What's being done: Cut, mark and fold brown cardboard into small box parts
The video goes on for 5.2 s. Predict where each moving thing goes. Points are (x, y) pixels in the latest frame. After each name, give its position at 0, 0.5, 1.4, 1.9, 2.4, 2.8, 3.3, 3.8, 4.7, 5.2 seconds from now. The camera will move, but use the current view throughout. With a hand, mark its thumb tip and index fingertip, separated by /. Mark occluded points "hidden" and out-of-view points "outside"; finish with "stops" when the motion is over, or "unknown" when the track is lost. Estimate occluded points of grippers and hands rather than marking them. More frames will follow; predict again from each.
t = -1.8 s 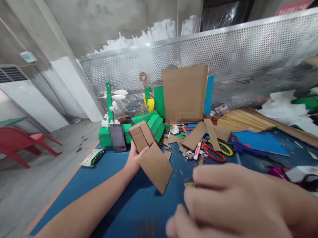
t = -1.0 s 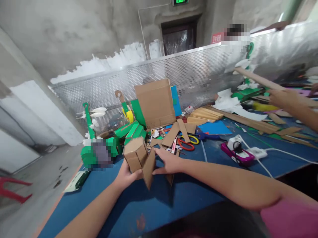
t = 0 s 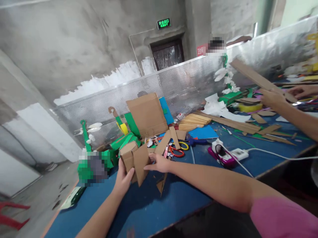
small faceted brown cardboard box: (128, 157) (120, 164) (120, 158) (129, 150) (126, 163) (123, 160) (125, 162) (129, 161) (126, 157) (125, 158)
small rectangular cardboard piece: (141, 164) (139, 160) (140, 162) (135, 166) (139, 165) (138, 166) (136, 170) (135, 170) stops
left hand: (131, 167)/(123, 154) (120, 164)/(122, 156) (128, 169)/(127, 162) (128, 162)/(132, 156) (120, 161)/(123, 152) (122, 169)/(120, 156) (131, 170)/(129, 161) (136, 176)/(132, 164) (129, 168)/(126, 159) (126, 168)/(126, 160)
right hand: (143, 169)/(142, 162) (142, 165)/(143, 162) (144, 165)/(143, 162) (144, 168)/(143, 164) (146, 167)/(145, 162) (145, 169)/(142, 165) (141, 172)/(141, 169) (141, 174)/(141, 169) (142, 168)/(140, 163) (141, 169)/(138, 160)

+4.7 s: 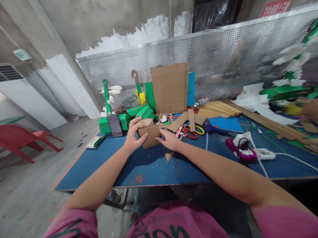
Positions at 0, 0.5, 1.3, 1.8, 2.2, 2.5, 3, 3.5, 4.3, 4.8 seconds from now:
small faceted brown cardboard box: (145, 124) (144, 124) (145, 124) (144, 125) (143, 123) (142, 122) (137, 121) (134, 127) (131, 128) (131, 128)
small rectangular cardboard piece: (150, 136) (149, 136) (149, 137) (150, 138) (151, 134) (150, 135) (150, 137) (150, 138) (150, 133) (161, 119)
left hand: (147, 133)/(145, 125) (145, 132)/(146, 126) (145, 133)/(144, 123) (140, 131)/(142, 123) (143, 131)/(141, 120) (146, 133)/(141, 122) (141, 129)/(136, 119) (134, 131)/(133, 119) (128, 127)/(123, 119) (146, 140)/(149, 139)
right hand: (156, 138)/(155, 133) (155, 138)/(153, 130) (157, 143)/(155, 137) (158, 142)/(157, 141) (159, 139)/(158, 138) (159, 139)/(158, 138) (159, 142)/(158, 141) (159, 143)/(158, 142) (159, 138)/(160, 137) (169, 122)/(169, 120)

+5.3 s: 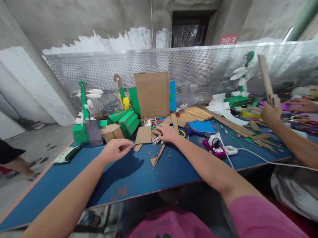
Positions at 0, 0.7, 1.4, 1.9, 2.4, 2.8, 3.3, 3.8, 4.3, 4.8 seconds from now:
notched L-shaped cardboard sheet: (166, 122) (154, 118) (133, 129) (141, 128) (141, 127) (139, 128) (138, 127) (130, 120) (129, 117) (134, 118)
narrow cardboard strip: (175, 123) (160, 110) (149, 112) (170, 112) (173, 124) stops
scissors with red and yellow handles: (181, 134) (181, 134) (181, 134) (181, 134) (181, 134) (174, 136) (170, 117) (158, 129) (156, 135) (157, 138)
left hand: (131, 148)/(134, 147) (134, 133)/(141, 132) (139, 138)/(140, 134) (136, 137)/(137, 132) (137, 137)/(137, 132) (137, 137)/(138, 133) (137, 137)/(138, 132) (133, 135)/(133, 131) (133, 135)/(133, 132) (139, 139)/(138, 137)
right hand: (159, 137)/(156, 130) (147, 147)/(135, 145) (151, 130)/(151, 129) (174, 117)/(177, 116) (166, 136)/(166, 131) (168, 130)/(171, 126) (169, 122)/(174, 117) (154, 132)/(160, 127) (151, 139)/(156, 133) (154, 143)/(154, 136)

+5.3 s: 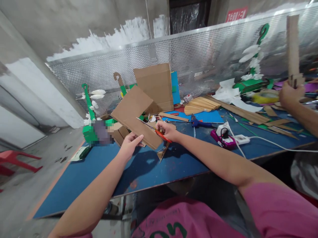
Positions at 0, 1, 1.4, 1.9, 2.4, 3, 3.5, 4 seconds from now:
notched L-shaped cardboard sheet: (132, 114) (131, 120) (132, 121) (134, 122) (135, 121) (133, 119) (133, 118) (162, 97)
scissors with red and yellow handles: (158, 132) (157, 134) (157, 134) (158, 135) (158, 136) (157, 135) (157, 134) (171, 119)
left hand: (144, 136)/(144, 134) (137, 132)/(137, 135) (139, 133)/(139, 136) (140, 133)/(140, 139) (140, 133)/(140, 138) (139, 133)/(139, 137) (130, 129)/(138, 133) (151, 147)/(151, 138)
right hand: (155, 137)/(159, 131) (156, 142)/(157, 134) (153, 140)/(156, 133) (153, 141)/(158, 140) (156, 140)/(157, 140) (154, 142)/(154, 141) (154, 141)/(155, 139) (164, 119)/(167, 120)

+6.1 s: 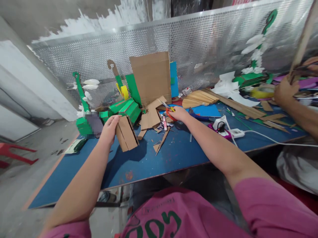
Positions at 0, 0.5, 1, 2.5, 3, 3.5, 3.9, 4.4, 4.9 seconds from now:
small faceted brown cardboard box: (126, 133) (129, 131) (130, 131) hidden (117, 125) (117, 127) (122, 122) (127, 124) (128, 125)
small rectangular cardboard piece: (146, 122) (146, 122) (146, 122) (134, 125) (135, 129) (137, 135) (138, 135) (140, 138) (140, 139)
left hand: (119, 117)/(122, 117) (127, 120)/(121, 115) (129, 121)/(124, 116) unknown

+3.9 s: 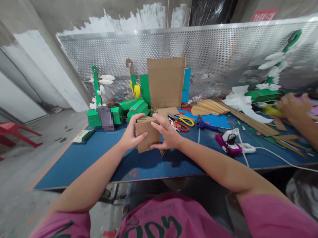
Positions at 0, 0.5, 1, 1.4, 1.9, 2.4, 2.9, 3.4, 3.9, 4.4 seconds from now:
small faceted brown cardboard box: (143, 119) (147, 122) (147, 123) (147, 124) (147, 124) (146, 122) (130, 120) (149, 151) stops
left hand: (148, 134)/(145, 116) (150, 135)/(146, 122) (149, 135)/(145, 124) (148, 137)/(146, 124) (148, 137)/(148, 124) (147, 134)/(146, 122) (139, 121)/(138, 116) (145, 123)/(149, 125) (147, 126)/(146, 127) (147, 126)/(146, 126)
right hand: (152, 147)/(149, 123) (153, 141)/(151, 125) (152, 142)/(151, 127) (153, 142)/(152, 126) (154, 140)/(152, 127) (155, 138)/(152, 124) (155, 132)/(155, 118) (155, 149)/(150, 130) (149, 152)/(145, 147) (156, 150)/(148, 145)

